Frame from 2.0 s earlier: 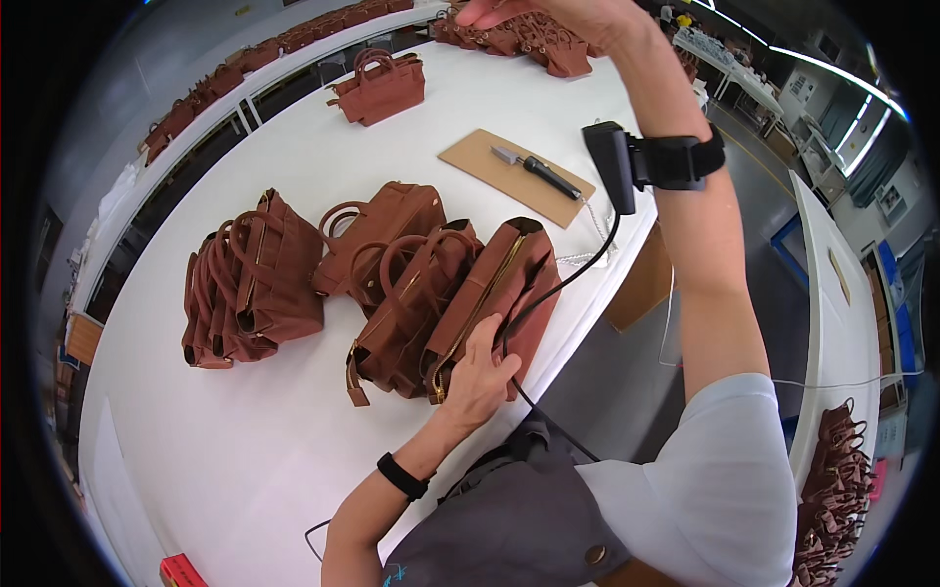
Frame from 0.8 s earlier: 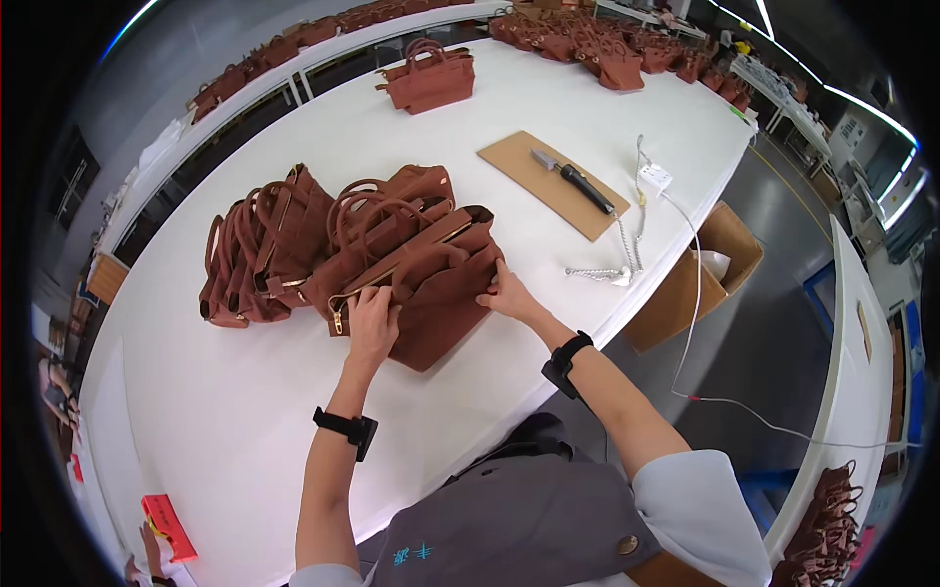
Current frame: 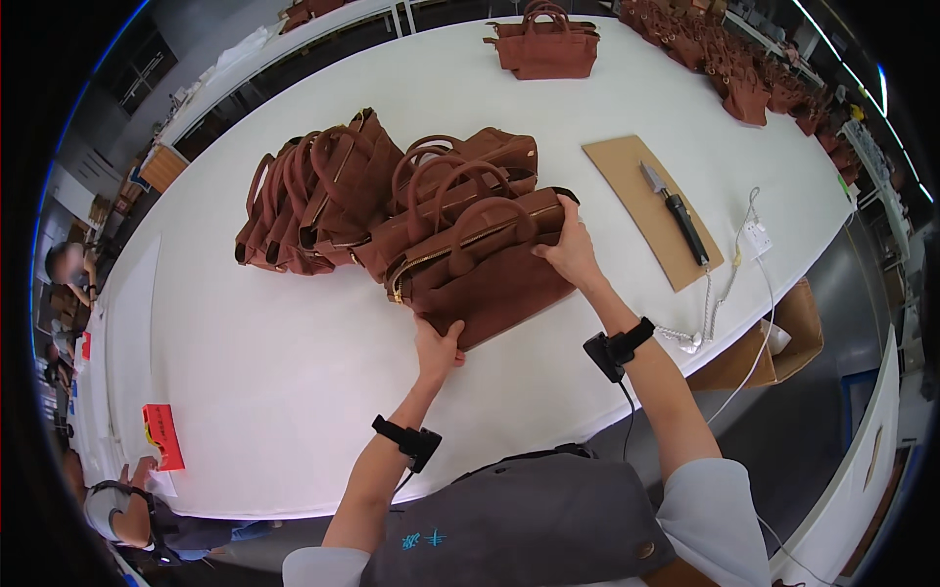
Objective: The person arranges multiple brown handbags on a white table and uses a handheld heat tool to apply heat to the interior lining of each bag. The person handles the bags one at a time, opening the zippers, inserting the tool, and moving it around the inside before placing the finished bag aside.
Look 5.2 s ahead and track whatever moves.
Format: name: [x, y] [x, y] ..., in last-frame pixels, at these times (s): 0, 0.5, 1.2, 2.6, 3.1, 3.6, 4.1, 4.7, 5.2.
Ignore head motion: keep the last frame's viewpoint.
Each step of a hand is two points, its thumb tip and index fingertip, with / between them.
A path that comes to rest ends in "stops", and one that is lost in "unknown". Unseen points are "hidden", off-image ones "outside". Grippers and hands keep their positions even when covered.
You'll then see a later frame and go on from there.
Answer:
brown handbag: [485, 269] [458, 203] [468, 280] [483, 327] [484, 330] [475, 309] [487, 318] [481, 335] [490, 341]
left hand: [464, 323]/[432, 310] [383, 207]/[360, 194] [463, 310]/[477, 279] [451, 359]/[462, 321] [448, 358]/[449, 320] [429, 328]/[430, 306] [435, 329]/[434, 309] [429, 341]/[433, 318] [454, 384]/[459, 338]
right hand: [537, 248]/[561, 195] [521, 207]/[535, 196] [522, 356]/[513, 333] [462, 354]/[461, 354] [451, 345]/[442, 339] [484, 369]/[474, 358] [467, 399]/[449, 376] [509, 374]/[497, 358] [467, 362]/[457, 354]

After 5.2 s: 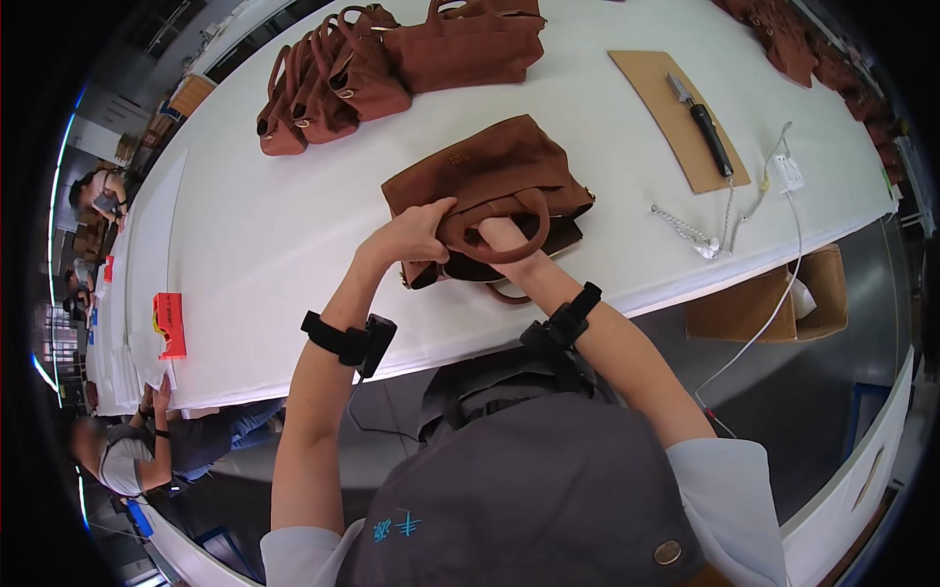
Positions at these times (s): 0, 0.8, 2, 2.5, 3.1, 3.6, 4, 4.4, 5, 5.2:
brown handbag: [485, 194] [486, 194] [495, 223] [495, 192] [489, 195] [494, 208] [495, 182] [489, 182] [493, 192] [498, 194]
left hand: [444, 239]/[456, 194] [439, 205]/[438, 178] [444, 230]/[460, 191] [437, 186]/[451, 159] [420, 185]/[435, 152] [429, 185]/[441, 152] [443, 181]/[447, 150] [433, 189]/[441, 156] [447, 203]/[451, 175] [446, 198]/[452, 170]
right hand: [460, 216]/[452, 210] [531, 224]/[519, 200] [454, 233]/[449, 225] [435, 275]/[436, 247] [529, 226]/[530, 206] [499, 240]/[489, 224] [568, 171]/[559, 162] [548, 198]/[542, 186] [496, 256]/[489, 227] [543, 227]/[540, 216]

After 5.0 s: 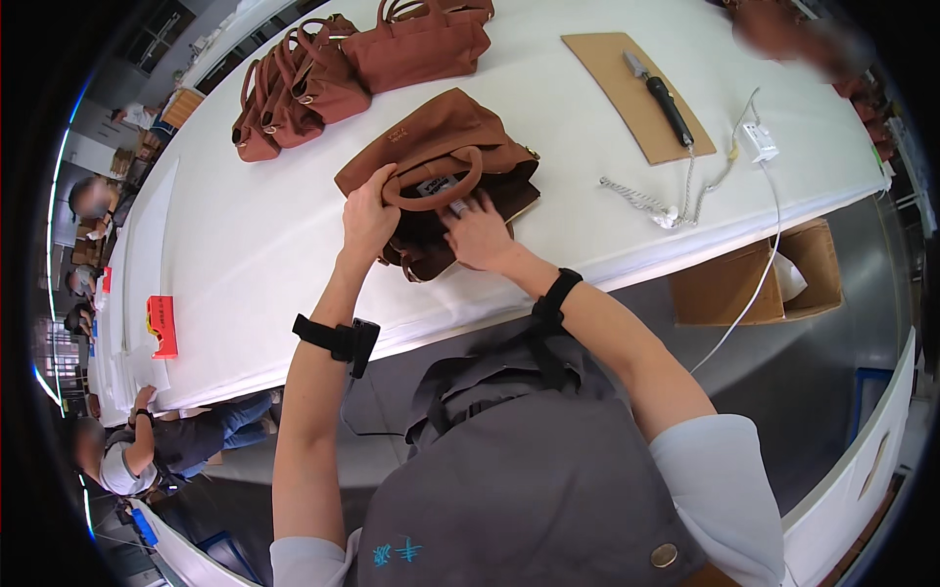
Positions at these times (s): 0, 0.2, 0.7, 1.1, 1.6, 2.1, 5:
brown handbag: [438, 176] [441, 177] [449, 184] [444, 178] [443, 174] [443, 179] [180, 304]
black-handled heat tool: [660, 94] [660, 94] [659, 92] [654, 145] [538, 216] [520, 217] [536, 112]
left hand: [391, 189]/[394, 163] [390, 184]/[395, 158] [393, 189]/[395, 169] [387, 192]/[388, 162] [396, 185]/[399, 157] [397, 186]/[401, 158] [161, 333]/[161, 341]
right hand: [447, 239]/[440, 212] [487, 206]/[487, 196] [669, 127]/[678, 126] [676, 193]/[671, 177] [565, 267]/[570, 221] [552, 259]/[552, 214] [551, 150]/[551, 156]

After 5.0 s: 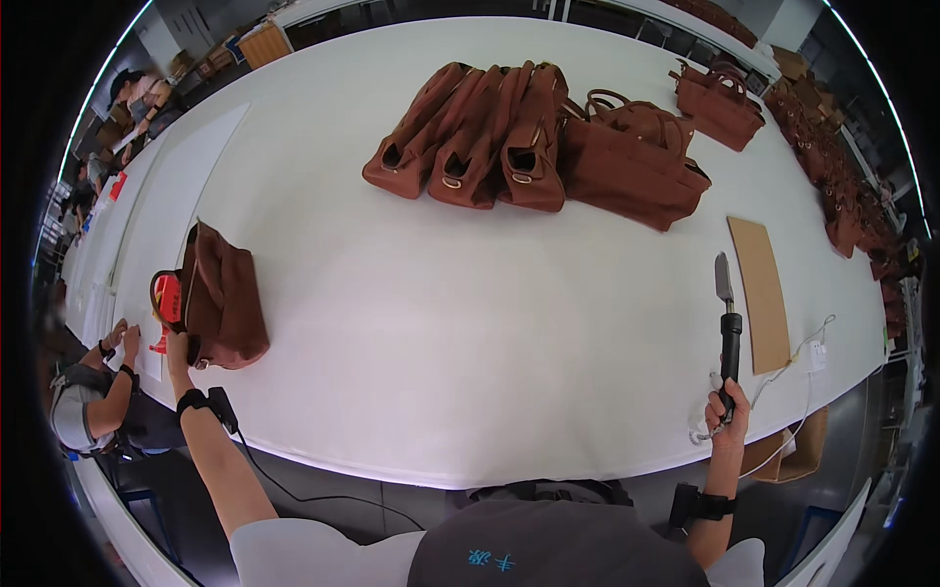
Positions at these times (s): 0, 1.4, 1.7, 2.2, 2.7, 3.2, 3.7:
brown handbag: [632, 172] [635, 298] [644, 304] [645, 293] [621, 292] [626, 279] [635, 295]
black-handled heat tool: [730, 330] [797, 385] [790, 396] [783, 413] [772, 420] [759, 427] [728, 425]
left hand: [187, 324]/[184, 330] [638, 385]/[648, 376] [629, 387]/[661, 349] [647, 315]/[646, 303] [607, 353]/[636, 322] [612, 297]/[621, 280] [616, 291]/[631, 276]
right hand: [731, 378]/[726, 378] [781, 430]/[780, 417] [772, 439]/[772, 425] [764, 456]/[763, 441] [752, 463]/[752, 446] [739, 473]/[741, 450] [716, 482]/[723, 449]

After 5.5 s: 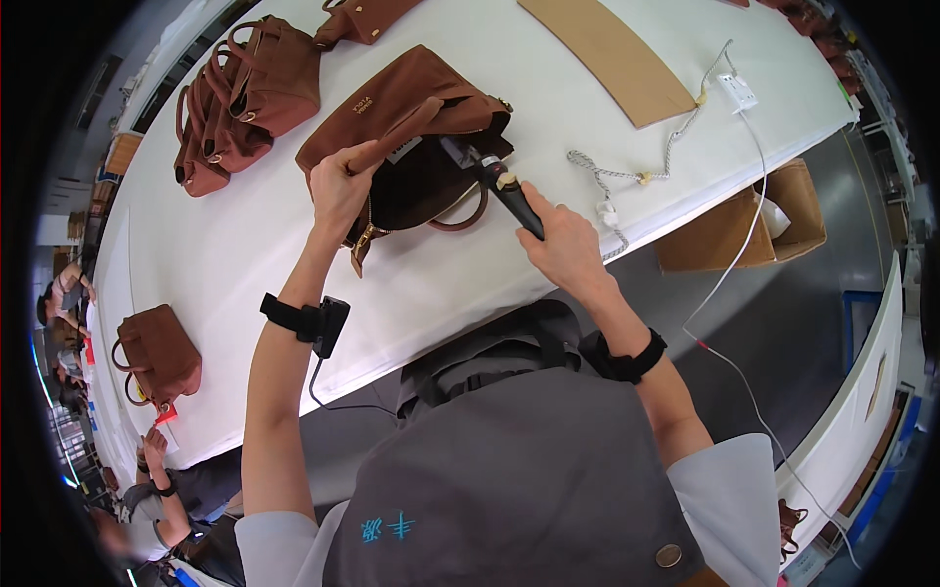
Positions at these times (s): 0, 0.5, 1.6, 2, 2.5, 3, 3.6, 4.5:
brown handbag: [408, 142] [402, 145] [189, 293] [193, 334] [176, 339] stops
brown handbag: [276, 76] [276, 76] [276, 76] [276, 76] [276, 72] [293, 80] [368, 118] [322, 162]
black-handled heat tool: [496, 178] [435, 232] [514, 140] [476, 155] [515, 152] [568, 148] [592, 155] [633, 173]
left hand: [376, 158]/[369, 145] [378, 159]/[371, 145] [159, 329]/[166, 327] [153, 378]/[151, 386] [269, 61]/[246, 55] [324, 123]/[330, 115] [389, 191]/[377, 139] [428, 227]/[436, 228]
right hand: [525, 235]/[525, 185] [473, 267]/[463, 216] [569, 202]/[552, 173] [517, 205]/[513, 178] [549, 215]/[543, 188] [588, 219]/[578, 193] [612, 237]/[602, 200] [649, 246]/[641, 216]

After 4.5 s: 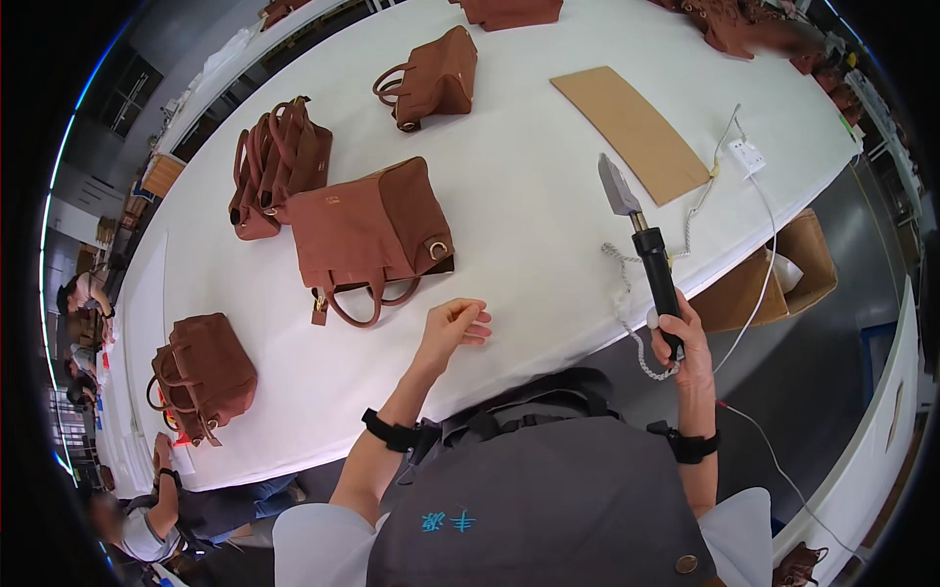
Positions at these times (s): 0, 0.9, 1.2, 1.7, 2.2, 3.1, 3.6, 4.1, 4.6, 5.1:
brown handbag: [370, 232] [417, 237] [409, 220] [417, 224] [429, 228] [405, 213] [430, 242] [422, 242] [399, 238] [402, 234]
black-handled heat tool: [649, 249] [602, 259] [611, 261] [606, 265] [605, 262] [604, 274] [601, 286] [517, 187] [445, 167] [473, 178]
left hand: [466, 300]/[473, 300] [422, 260]/[408, 233] [363, 207]/[366, 196] [397, 220]/[397, 212] [443, 272]/[436, 228] [355, 208]/[354, 202] [359, 229]/[360, 230] [378, 239]/[372, 220] [372, 296]/[336, 251] [360, 257]/[360, 248]
right hand: [664, 316]/[657, 289] [627, 329]/[621, 289] [633, 330]/[629, 290] [629, 332]/[625, 295] [629, 332]/[624, 293] [631, 342]/[625, 302] [635, 353]/[623, 314] [502, 274]/[501, 241] [432, 253]/[433, 221] [473, 260]/[466, 225]

